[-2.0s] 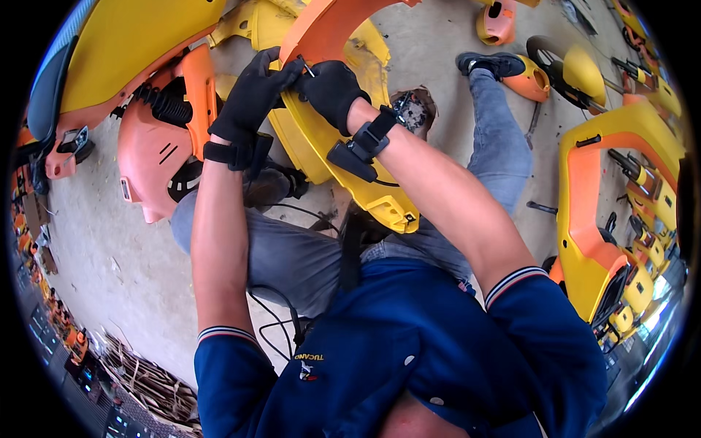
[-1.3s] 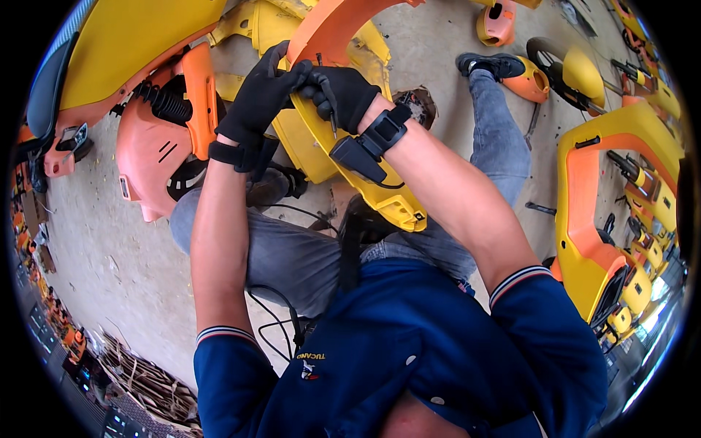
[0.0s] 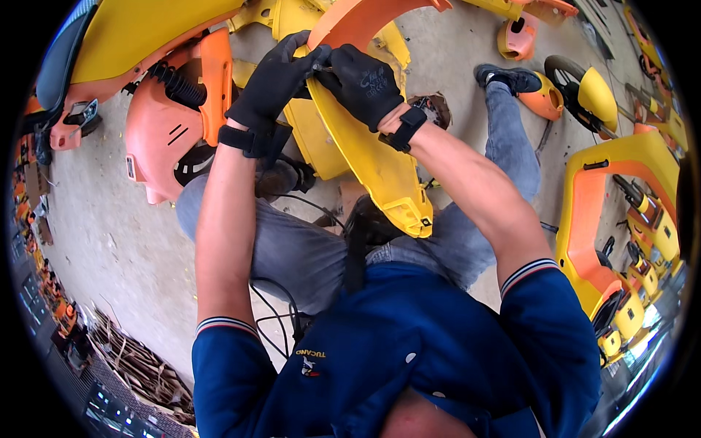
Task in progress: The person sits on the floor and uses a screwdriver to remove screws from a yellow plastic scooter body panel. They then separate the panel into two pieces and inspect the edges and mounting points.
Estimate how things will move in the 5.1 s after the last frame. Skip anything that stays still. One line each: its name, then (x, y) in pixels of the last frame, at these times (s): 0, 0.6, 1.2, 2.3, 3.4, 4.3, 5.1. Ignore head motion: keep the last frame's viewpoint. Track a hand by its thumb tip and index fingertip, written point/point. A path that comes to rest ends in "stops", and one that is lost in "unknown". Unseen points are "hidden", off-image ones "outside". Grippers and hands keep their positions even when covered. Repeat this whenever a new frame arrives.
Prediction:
yellow scooter body panel with orange trim: (359, 135) (356, 138) (356, 136) (354, 135) (354, 136) (351, 118) (356, 110)
left hand: (325, 49)/(319, 40) (323, 51)/(320, 42) (323, 53)/(320, 43) (325, 53)/(322, 44) (324, 55)/(321, 44) (326, 54)/(319, 45) (310, 63)/(303, 56)
right hand: (322, 79)/(330, 64) (318, 76)/(326, 63) (317, 77)/(324, 63) (318, 78)/(326, 66) (320, 78)/(328, 65) (359, 74)/(363, 71) (437, 127)/(437, 132)

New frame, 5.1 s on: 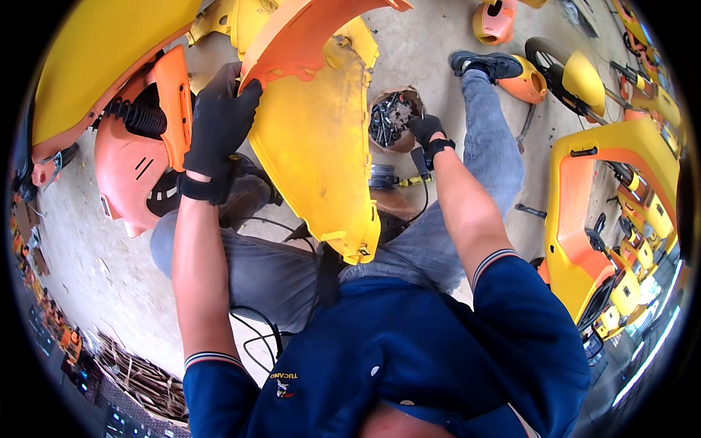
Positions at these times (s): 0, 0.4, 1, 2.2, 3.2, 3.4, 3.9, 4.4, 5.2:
yellow scooter body panel with orange trim: (313, 126) (314, 118) (311, 117) (312, 124) (313, 145) stops
left hand: (258, 82)/(251, 74) (257, 75)/(251, 70) (255, 85)/(252, 81) (263, 108)/(263, 76) (274, 109)/(278, 77) (277, 109)/(279, 77) (275, 105)/(279, 75) (278, 103)/(277, 79) (290, 83)/(263, 94)
right hand: (413, 121)/(414, 125) (407, 126)/(409, 127) (399, 122)/(405, 116) (412, 111)/(415, 114) (284, 105)/(286, 85) (282, 103)/(285, 78) (282, 99)/(289, 82) (281, 97)/(284, 77) (284, 104)/(280, 90)

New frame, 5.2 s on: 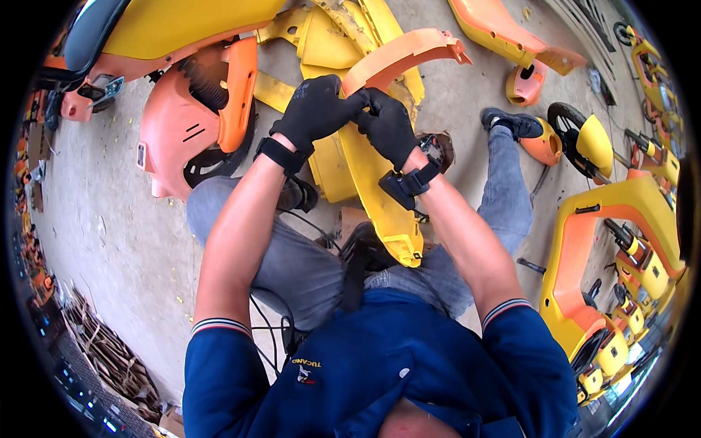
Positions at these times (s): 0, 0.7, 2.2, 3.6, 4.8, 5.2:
yellow scooter body panel with orange trim: (370, 157) (369, 157) (377, 142) stops
thin metal screwdriver: (366, 106) (368, 106) (425, 132) (351, 156) stops
right hand: (352, 115)/(351, 103) (347, 116)/(354, 100) (422, 162)/(415, 145) (354, 186)/(351, 191) (357, 181)/(351, 181) (353, 189)/(362, 188)

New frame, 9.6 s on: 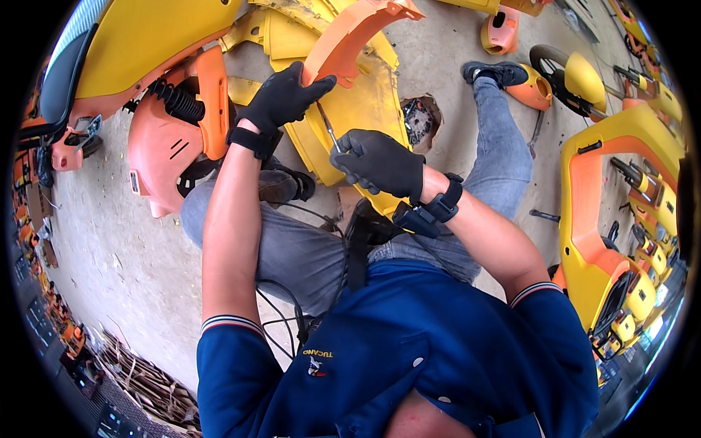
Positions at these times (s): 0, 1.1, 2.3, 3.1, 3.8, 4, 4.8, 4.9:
right hand: (336, 158)/(339, 164) (333, 156)/(334, 165) (330, 157)/(338, 164) (334, 154)/(326, 151) (338, 145)/(336, 158) (332, 153)/(336, 163) (334, 155)/(340, 163) (335, 155)/(344, 164)

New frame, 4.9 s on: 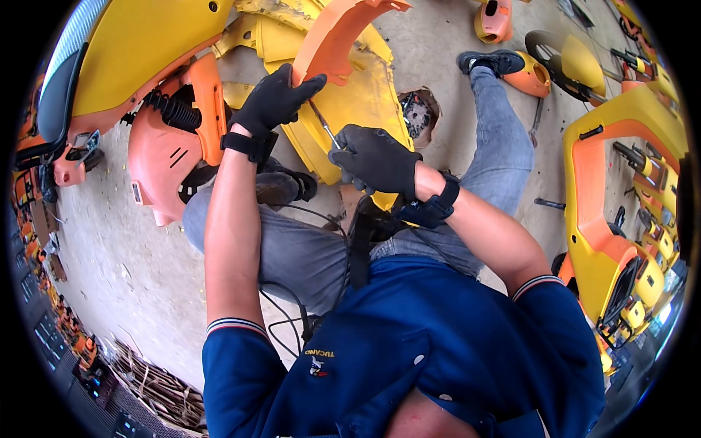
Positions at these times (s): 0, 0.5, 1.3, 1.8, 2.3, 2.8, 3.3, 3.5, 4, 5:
yellow scooter body panel with orange trim: (350, 108) (350, 109) (347, 107) (348, 107) (350, 109) (349, 114) (338, 116) (340, 114) (340, 129) (335, 112)
thin metal screwdriver: (325, 127) (324, 124) (322, 123) (318, 121) (316, 125) (327, 143) (377, 130) (391, 121) (318, 92) (416, 86)
left hand: (325, 81)/(298, 92) (323, 80)/(299, 90) (321, 78)/(298, 88) (323, 75)/(298, 88) (326, 76)/(301, 87) (326, 77)/(301, 88) (300, 76)/(289, 84) (303, 71)/(291, 82) (312, 74)/(293, 88) (287, 67)/(276, 77)
right hand: (330, 155)/(340, 162) (337, 147)/(330, 158) (333, 143)/(333, 157) (327, 150)/(333, 163) (316, 150)/(325, 167) (310, 114)/(316, 131) (371, 91)/(366, 101) (383, 87)/(374, 92) (305, 97)/(308, 111) (403, 90)/(400, 97)

